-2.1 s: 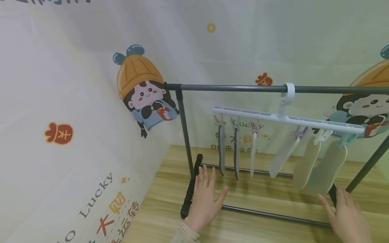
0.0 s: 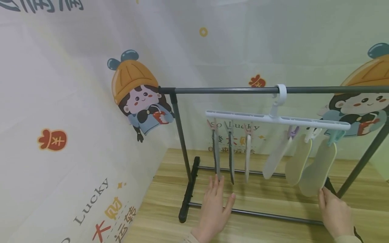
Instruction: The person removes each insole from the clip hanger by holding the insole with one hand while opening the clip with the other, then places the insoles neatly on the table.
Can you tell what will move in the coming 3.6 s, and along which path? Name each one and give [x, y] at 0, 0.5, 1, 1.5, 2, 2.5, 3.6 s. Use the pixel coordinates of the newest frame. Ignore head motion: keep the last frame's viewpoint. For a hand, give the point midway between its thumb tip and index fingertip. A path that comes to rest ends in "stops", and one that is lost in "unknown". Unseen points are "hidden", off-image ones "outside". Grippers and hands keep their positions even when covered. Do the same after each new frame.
beige insole with yellow-green edge: [320, 169] [322, 175] [321, 186] [324, 191] [326, 191] [327, 196] [321, 208]
left hand: [223, 179] [232, 180] [245, 181] [271, 181] [303, 177] [324, 167] [332, 165]
right hand: [308, 184] [305, 193] [303, 201] [306, 205] [307, 206] [307, 209] [308, 211]

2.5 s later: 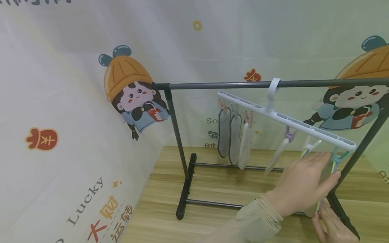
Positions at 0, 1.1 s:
beige insole with yellow-green edge: [322, 189] [316, 201]
left hand: [319, 160] [327, 158]

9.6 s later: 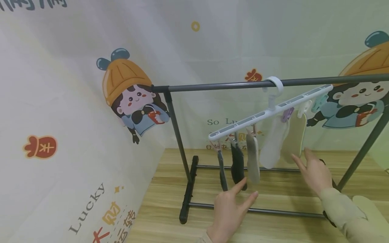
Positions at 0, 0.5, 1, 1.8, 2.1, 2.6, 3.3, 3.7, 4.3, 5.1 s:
beige insole with yellow-green edge: [295, 138] [294, 139] [296, 141] [306, 151] [308, 153] [310, 156] [312, 159] [311, 168] [308, 176] [308, 178]
left hand: [243, 180] [245, 181] [249, 180] [266, 173] [274, 169] [289, 163] [299, 147] [302, 141] [310, 137] [307, 141]
right hand: [286, 150] [283, 151] [287, 157] [292, 161] [292, 164] [295, 172] [295, 173] [293, 175] stops

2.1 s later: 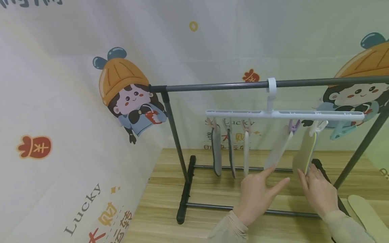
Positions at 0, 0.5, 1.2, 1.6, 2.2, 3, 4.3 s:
beige insole with yellow-green edge: [305, 153] [306, 156] [308, 159] [307, 168] [305, 176] [304, 178] [306, 190]
left hand: [271, 169] [286, 163] [296, 147] [299, 141] [307, 137] [304, 141] [300, 145]
right hand: [289, 164] [291, 171] [292, 173] [290, 174] [289, 177] [291, 177] [297, 190]

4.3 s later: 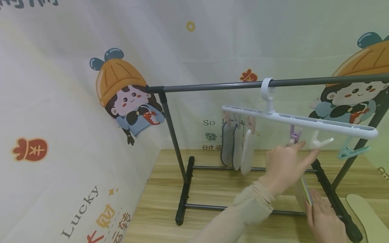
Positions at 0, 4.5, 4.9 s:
beige insole with yellow-green edge: [305, 190] [362, 207] [370, 217]
left hand: [298, 145] [242, 168] [241, 169]
right hand: [296, 190] [344, 200] [305, 184]

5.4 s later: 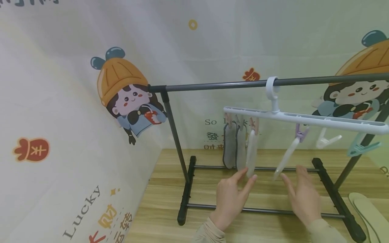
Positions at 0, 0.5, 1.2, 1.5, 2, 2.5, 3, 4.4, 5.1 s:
white insole: [287, 158] [287, 158] [286, 157] [286, 159] [285, 164] [283, 170] [281, 176] [282, 181] [290, 183]
left hand: [243, 169] [244, 166] [254, 162] [262, 155] [277, 140] [287, 132] [287, 139] [281, 136] [288, 142]
right hand: [280, 167] [268, 161] [267, 162] [268, 165] [269, 169] [268, 171] [268, 171] [277, 179] [286, 187]

